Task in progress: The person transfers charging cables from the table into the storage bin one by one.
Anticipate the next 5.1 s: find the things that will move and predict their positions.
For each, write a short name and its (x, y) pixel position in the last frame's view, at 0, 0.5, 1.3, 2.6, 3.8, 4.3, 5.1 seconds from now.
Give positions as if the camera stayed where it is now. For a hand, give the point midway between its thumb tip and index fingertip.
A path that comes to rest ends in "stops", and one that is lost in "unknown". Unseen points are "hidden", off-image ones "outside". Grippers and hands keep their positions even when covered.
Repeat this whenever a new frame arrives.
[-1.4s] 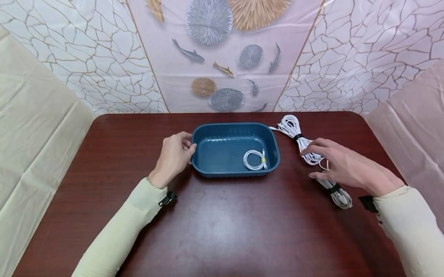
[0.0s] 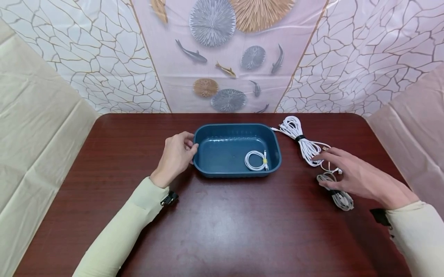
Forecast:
grey-white cable bundle with black strap: (335, 192) (335, 192) (335, 192) (335, 189) (334, 189) (334, 187) (334, 182)
right hand: (320, 171) (323, 175) (326, 181) (330, 182) (328, 185) (329, 184) (328, 179)

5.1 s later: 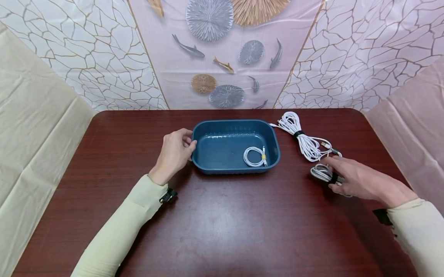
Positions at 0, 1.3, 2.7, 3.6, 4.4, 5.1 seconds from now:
grey-white cable bundle with black strap: (332, 178) (329, 169) (325, 160) (318, 153) (315, 149) (310, 146)
right hand: (326, 175) (324, 167) (320, 161) (314, 153) (311, 150) (305, 147)

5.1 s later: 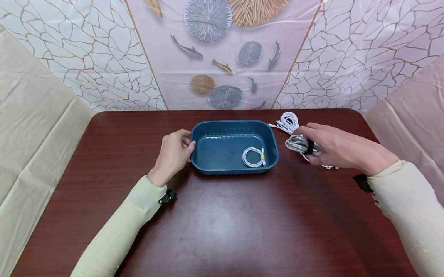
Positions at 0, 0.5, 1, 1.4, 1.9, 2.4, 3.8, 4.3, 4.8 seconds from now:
grey-white cable bundle with black strap: (308, 146) (306, 145) (302, 143) (298, 142) (294, 141) (290, 140) (281, 136) (278, 135) (276, 134)
right hand: (303, 147) (300, 146) (297, 144) (293, 143) (289, 143) (285, 142) (276, 138) (274, 137) (272, 136)

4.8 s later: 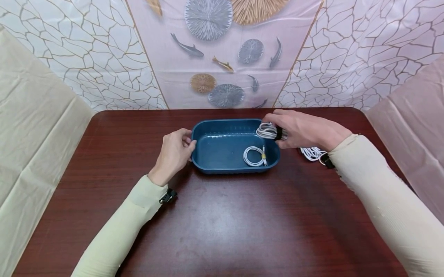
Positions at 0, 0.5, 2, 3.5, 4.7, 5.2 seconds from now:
grey-white cable bundle with black strap: (277, 133) (273, 132) (262, 132) (253, 134) (247, 137) (246, 138)
right hand: (274, 135) (270, 135) (258, 134) (250, 136) (245, 139) (243, 140)

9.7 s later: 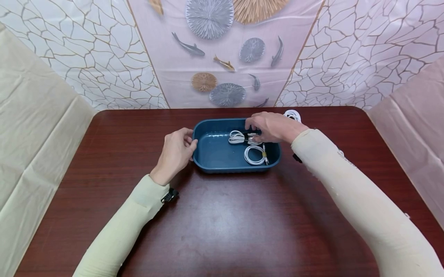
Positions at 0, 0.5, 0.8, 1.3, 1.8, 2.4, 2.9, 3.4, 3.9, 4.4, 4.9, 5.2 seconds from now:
right hand: (254, 135) (256, 136) (259, 135) (262, 135) (268, 135) (273, 135) (278, 135) (283, 136) (289, 137) (294, 137) (299, 138) (302, 139)

